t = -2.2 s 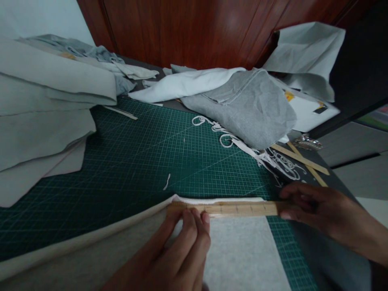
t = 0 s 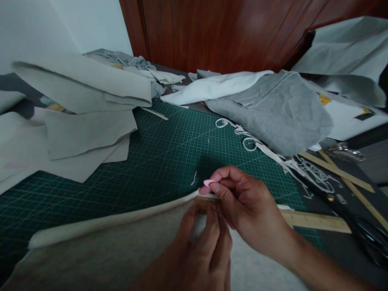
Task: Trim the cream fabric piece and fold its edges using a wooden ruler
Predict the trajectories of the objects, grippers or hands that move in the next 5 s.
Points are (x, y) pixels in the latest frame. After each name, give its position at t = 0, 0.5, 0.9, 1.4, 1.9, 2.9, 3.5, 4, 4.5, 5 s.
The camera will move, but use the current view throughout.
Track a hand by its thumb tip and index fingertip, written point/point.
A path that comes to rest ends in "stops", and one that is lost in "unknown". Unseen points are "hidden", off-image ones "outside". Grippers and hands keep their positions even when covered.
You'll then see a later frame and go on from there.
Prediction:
wooden ruler: (286, 217) (296, 220) (300, 220) (302, 221) (310, 222) (251, 211) (253, 211) (252, 211) (249, 210) (246, 211)
pink tailor's chalk: (210, 183) (211, 196) (206, 193) (204, 191) (210, 194) (236, 198) (256, 188) (265, 211) (250, 199) (239, 196)
left hand: (224, 259)/(228, 226) (229, 256)/(229, 229) (230, 253)/(228, 225) (234, 250)/(230, 218) (232, 254)/(234, 219) (227, 253)/(230, 221) (237, 263)/(232, 223) (235, 261)/(234, 222) (226, 267)/(235, 222) (227, 266)/(232, 220)
right hand: (208, 182)/(208, 187) (213, 193)/(208, 203) (213, 190)/(204, 204) (209, 190)/(202, 203) (214, 192)/(207, 206) (241, 194)/(235, 209) (253, 186)/(253, 193) (264, 216)/(253, 207) (251, 203)/(244, 204) (240, 195)/(235, 205)

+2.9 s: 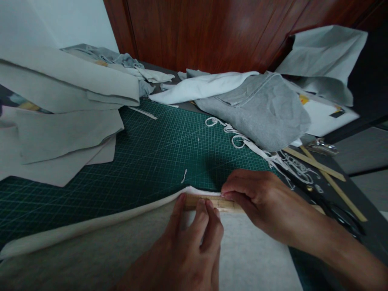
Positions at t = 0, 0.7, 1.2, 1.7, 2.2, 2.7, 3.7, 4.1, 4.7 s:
wooden ruler: (238, 205) (240, 205) (239, 205) (236, 205) (234, 206) (235, 206) (247, 205) (247, 205) (252, 205)
pink tailor's chalk: (224, 194) (242, 184) (250, 205) (237, 194) (227, 192) (225, 193) (261, 198) (259, 193) (259, 189)
left hand: (216, 247)/(219, 216) (225, 256)/(221, 218) (223, 254)/(222, 217) (215, 261)/(224, 217) (216, 260)/(221, 215) (216, 266)/(227, 219) (230, 277)/(222, 218) (231, 275)/(225, 222) (245, 245)/(241, 218)
right hand: (229, 190)/(224, 205) (239, 181)/(239, 188) (249, 209)/(239, 202) (238, 198)/(232, 199) (227, 191)/(223, 201) (229, 193)/(228, 207) (261, 199)/(252, 200) (257, 195)/(251, 196) (257, 189)/(253, 193)

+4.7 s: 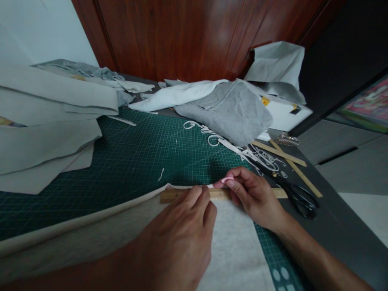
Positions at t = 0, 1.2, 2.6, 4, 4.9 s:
pink tailor's chalk: (227, 179) (235, 186) hidden hidden hidden
left hand: (212, 227)/(214, 207) (213, 235)/(219, 198) (211, 236)/(218, 199) stops
right hand: (224, 179)/(224, 184) (235, 188)/(229, 186) (219, 183)/(221, 193) (235, 182)/(230, 190) (245, 182)/(238, 190)

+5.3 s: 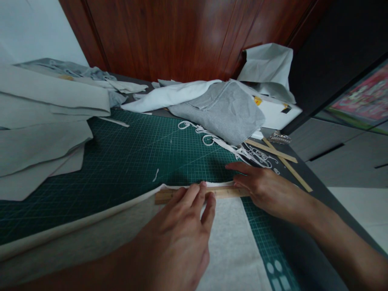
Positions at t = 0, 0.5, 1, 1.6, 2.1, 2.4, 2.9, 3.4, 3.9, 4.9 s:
wooden ruler: (218, 192) (217, 192) (218, 192) (220, 194) (230, 199) (217, 201) (223, 206) (213, 172) (207, 165) (268, 174)
cream fabric piece: (214, 251) (214, 251) (214, 251) (214, 251) (214, 251) (145, 280) (150, 270) (157, 205) (145, 194) (142, 220)
left hand: (207, 235)/(214, 197) (207, 234)/(213, 197) (207, 235)/(213, 196) (209, 237)/(213, 197) (199, 228)/(213, 198) (157, 197)/(166, 183) (161, 193)/(153, 201) (156, 154)/(153, 160) (164, 257)/(168, 250) outside
right hand: (241, 179)/(233, 188) (240, 180)/(234, 188) (243, 182)/(236, 189) (267, 181)/(257, 179) (255, 195)/(247, 195) (255, 196)/(251, 198) (249, 206)/(242, 196) (236, 175)/(231, 172) (236, 171)/(235, 169) (319, 196)/(308, 189)

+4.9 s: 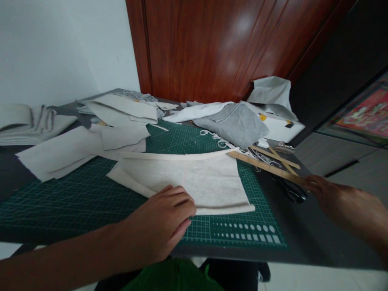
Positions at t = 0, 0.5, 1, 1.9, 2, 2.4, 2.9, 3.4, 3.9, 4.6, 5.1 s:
wooden ruler: (268, 168) (269, 176) (246, 174) (203, 170) (203, 173) (201, 179) (212, 163) stops
cream fabric piece: (181, 179) (181, 178) (174, 161) (170, 170) (169, 169) (170, 172) (171, 174) (183, 157) (186, 167) stops
left hand: (190, 219)/(191, 226) (181, 216)/(190, 219) (183, 175)/(188, 181) (176, 195)/(185, 202) (175, 196)/(188, 198) (175, 195)/(184, 205) (166, 197)/(179, 196) (181, 167)/(185, 172) (177, 188)/(188, 189) (175, 187)/(174, 190) (175, 180)/(169, 186)
right hand: (311, 188)/(305, 184) (310, 191)/(303, 192) unknown

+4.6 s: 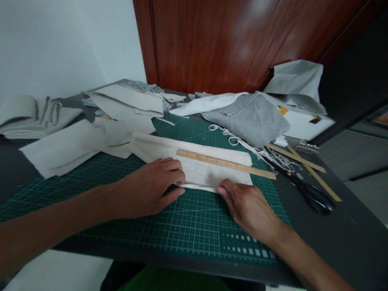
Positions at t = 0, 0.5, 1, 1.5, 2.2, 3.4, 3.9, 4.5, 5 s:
wooden ruler: (223, 163) (223, 163) (223, 163) (223, 163) (223, 163) (223, 163) (221, 165) (222, 184) (228, 190)
left hand: (181, 190)/(179, 193) (181, 182)/(174, 188) (192, 195)/(190, 181) (191, 193)/(201, 182) (182, 191)/(187, 199) (190, 230)/(198, 201) (198, 242)/(204, 200) (198, 240)/(205, 200) (194, 234)/(204, 200)
right hand: (218, 189)/(220, 196) (217, 183)/(225, 197) (214, 191)/(224, 198) (223, 184)/(231, 200) (213, 187)/(221, 198) (216, 197)/(221, 198) (220, 168)/(218, 164) (224, 186)/(225, 186) (229, 191)/(229, 192)

